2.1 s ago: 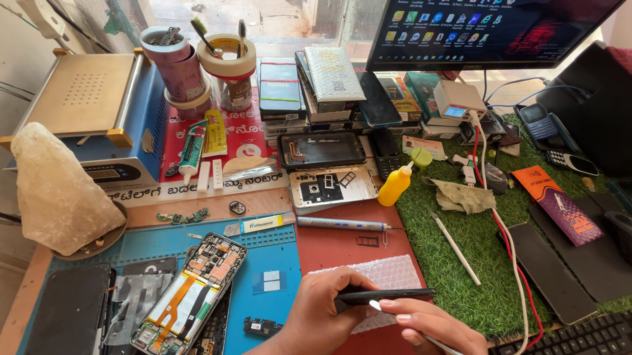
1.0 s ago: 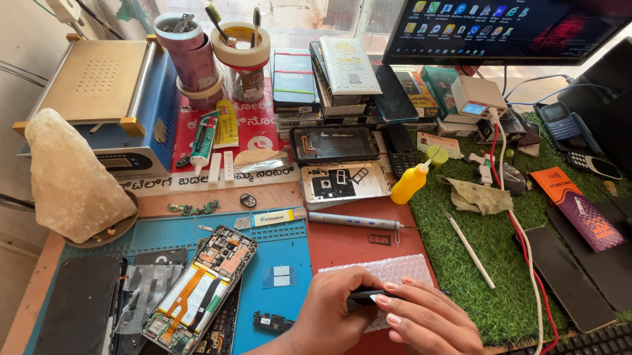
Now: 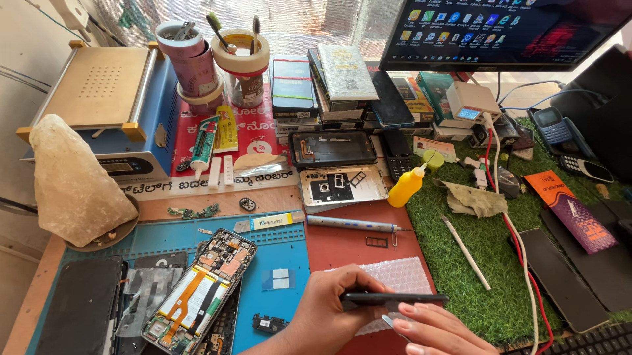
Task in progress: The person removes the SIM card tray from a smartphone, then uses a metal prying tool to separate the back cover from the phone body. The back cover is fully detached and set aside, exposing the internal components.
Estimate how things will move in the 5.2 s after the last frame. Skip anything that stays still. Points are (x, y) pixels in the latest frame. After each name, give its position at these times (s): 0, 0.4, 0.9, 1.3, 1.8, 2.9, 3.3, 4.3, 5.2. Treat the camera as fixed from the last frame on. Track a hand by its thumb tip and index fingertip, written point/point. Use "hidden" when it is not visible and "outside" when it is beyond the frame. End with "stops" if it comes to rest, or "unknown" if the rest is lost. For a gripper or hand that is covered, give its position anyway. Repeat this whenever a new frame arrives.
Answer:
black smartphone: (393, 298) (410, 309) (426, 293) (421, 292) (418, 291) (409, 290) (408, 286) (395, 279) (400, 282)
metal prying tool: (397, 328) (503, 344) (538, 312) (545, 313) (551, 349) (558, 349) outside (520, 333) outside
left hand: (385, 311)/(380, 295) (407, 323)/(411, 296) (431, 310)/(436, 282) (445, 312)/(446, 285) (442, 310)/(440, 289) (434, 310)/(432, 292) (433, 306)/(427, 289) (421, 302)/(420, 288) (423, 306)/(424, 286)
right hand: outside/(410, 344) (509, 345)/(484, 323) (518, 299)/(489, 288) (520, 302)/(494, 291) (511, 321)/(496, 307) (492, 314)/(481, 306) (478, 331)/(474, 320) (480, 312)/(459, 298) (446, 337)/(451, 316)

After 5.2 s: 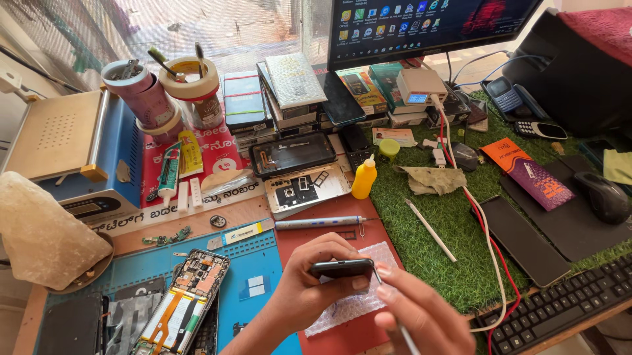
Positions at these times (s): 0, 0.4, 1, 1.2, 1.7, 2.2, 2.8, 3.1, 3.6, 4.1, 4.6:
black smartphone: (342, 268) (340, 267) (350, 281) (350, 280) (352, 284) (352, 283) (347, 276) (347, 279) (337, 269) stops
metal prying tool: (405, 333) (391, 302) (492, 290) (493, 296) (492, 298) (489, 310) (390, 293) (457, 303) (448, 299) (428, 285) (455, 278)
left hand: (364, 285)/(362, 268) (362, 279)/(357, 260) (372, 298)/(371, 276) (372, 295)/(369, 275) (375, 297)/(373, 276) (377, 294)/(370, 273) (371, 284)/(362, 266) (373, 289)/(365, 269) (365, 275)/(356, 260) (364, 274)/(354, 257) (363, 281)/(355, 263)
right hand: (381, 309)/(383, 289) (416, 331)/(412, 308) (485, 277)/(461, 276) (478, 284)/(453, 282) (474, 284)/(450, 281) (461, 290)/(447, 284) (416, 330)/(412, 307) (473, 302)/(454, 289) (459, 298)/(428, 277) (409, 293)/(403, 286) (424, 285)/(421, 280)

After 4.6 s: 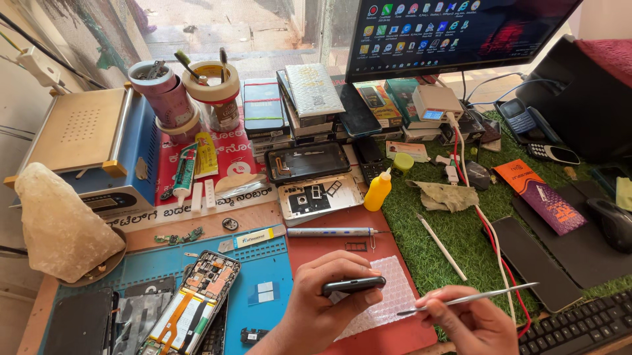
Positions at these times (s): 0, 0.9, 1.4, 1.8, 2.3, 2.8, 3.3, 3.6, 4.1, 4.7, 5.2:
black smartphone: (354, 285) (361, 295) (363, 292) (361, 290) (360, 286) (367, 300) (371, 303) (370, 303) (370, 292) (375, 302) (394, 292)
metal prying tool: (467, 299) (501, 304) (508, 315) (447, 328) (402, 302) (510, 318) (478, 335) (469, 338) (391, 311) (496, 331) (507, 303)
left hand: (381, 296)/(374, 278) (388, 309)/(380, 285) (391, 309)/(383, 291) (389, 302)/(377, 285) (387, 298)/(375, 283) (393, 316)/(385, 290) (391, 318)/(389, 292) (391, 320)/(389, 293) (384, 306)/(385, 282) (393, 321)/(385, 290) (386, 319)/(368, 303)
right hand: (436, 304)/(432, 298) (485, 293)/(460, 286) (475, 298)/(456, 296) (456, 322)/(448, 315) (420, 335)/(422, 319) (465, 307)/(455, 299) (459, 323)/(444, 309) (453, 320)/(438, 309) (409, 339)/(405, 318) (437, 315)/(431, 303) (494, 294)/(468, 295)

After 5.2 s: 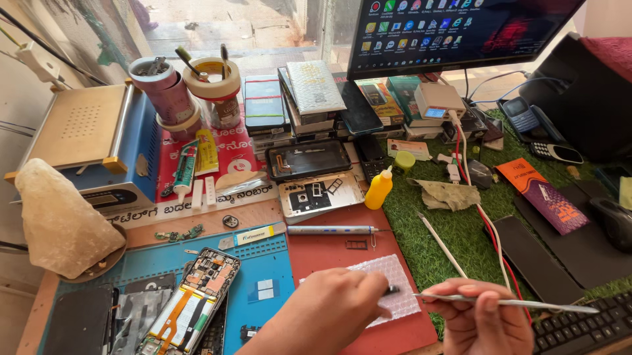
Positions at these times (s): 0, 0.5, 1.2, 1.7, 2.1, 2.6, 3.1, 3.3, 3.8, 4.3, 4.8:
black smartphone: (390, 290) (399, 289) (399, 286) (398, 285) (416, 290) (421, 297) (417, 283) (414, 285) (409, 281) (396, 290) (394, 289)
metal prying tool: (504, 302) (472, 296) (443, 319) (442, 329) (510, 332) (490, 335) (433, 317) (432, 312) (457, 320) (496, 336) (490, 319)
left hand: (382, 316)/(365, 300) (389, 308)/(373, 303) (386, 303)/(373, 301) (392, 301)/(375, 298) (414, 305)/(402, 286) (419, 313)/(408, 293) (409, 302)/(404, 283) (409, 302)/(403, 282) (409, 302)/(405, 277) (383, 312)/(366, 299) (373, 307)/(365, 299)
right hand: (491, 292)/(465, 293) (467, 289)/(449, 284) (460, 325)/(452, 310) (448, 321)/(441, 313) (519, 326)/(498, 320) (500, 337)/(487, 318) (446, 344)/(454, 329) (441, 339)/(449, 321) (453, 324)/(457, 309) (507, 333)/(487, 317) (471, 304)/(454, 299)

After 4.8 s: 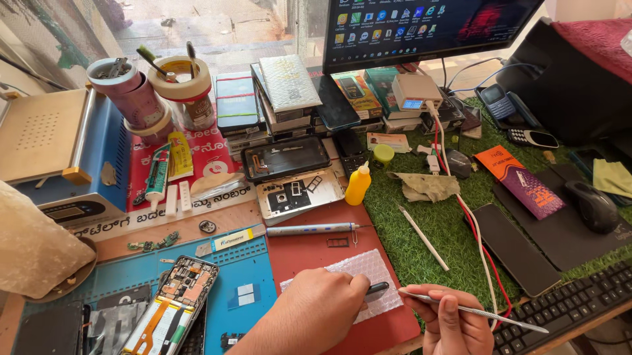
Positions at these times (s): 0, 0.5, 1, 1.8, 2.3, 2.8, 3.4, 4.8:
metal prying tool: (471, 311) (471, 312) (476, 315) (470, 307) (431, 328) (418, 333) (458, 274) (467, 316)
right hand: (452, 297)/(436, 293) (452, 297)/(436, 293) (447, 298)/(434, 293) (451, 294)/(436, 290) (429, 320)/(423, 311) (410, 314)/(406, 303) (421, 277)/(408, 277) (448, 304)/(433, 296)

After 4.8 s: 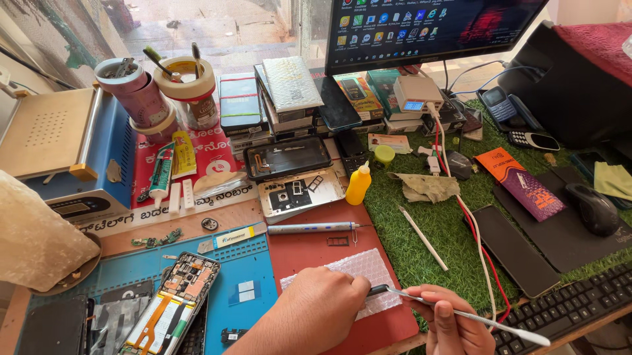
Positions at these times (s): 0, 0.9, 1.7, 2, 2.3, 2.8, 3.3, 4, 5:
metal prying tool: (462, 314) (462, 321) (463, 316) (460, 306) (453, 309) (417, 338) (447, 317) (471, 291) (429, 297)
right hand: (444, 301)/(429, 294) (436, 305)/(426, 295) (433, 299)/(423, 293) (426, 291)/(413, 288) (420, 293)/(410, 290) (405, 316)/(402, 310) (414, 295)/(409, 292) (451, 283)/(432, 282) (399, 291)/(388, 291)

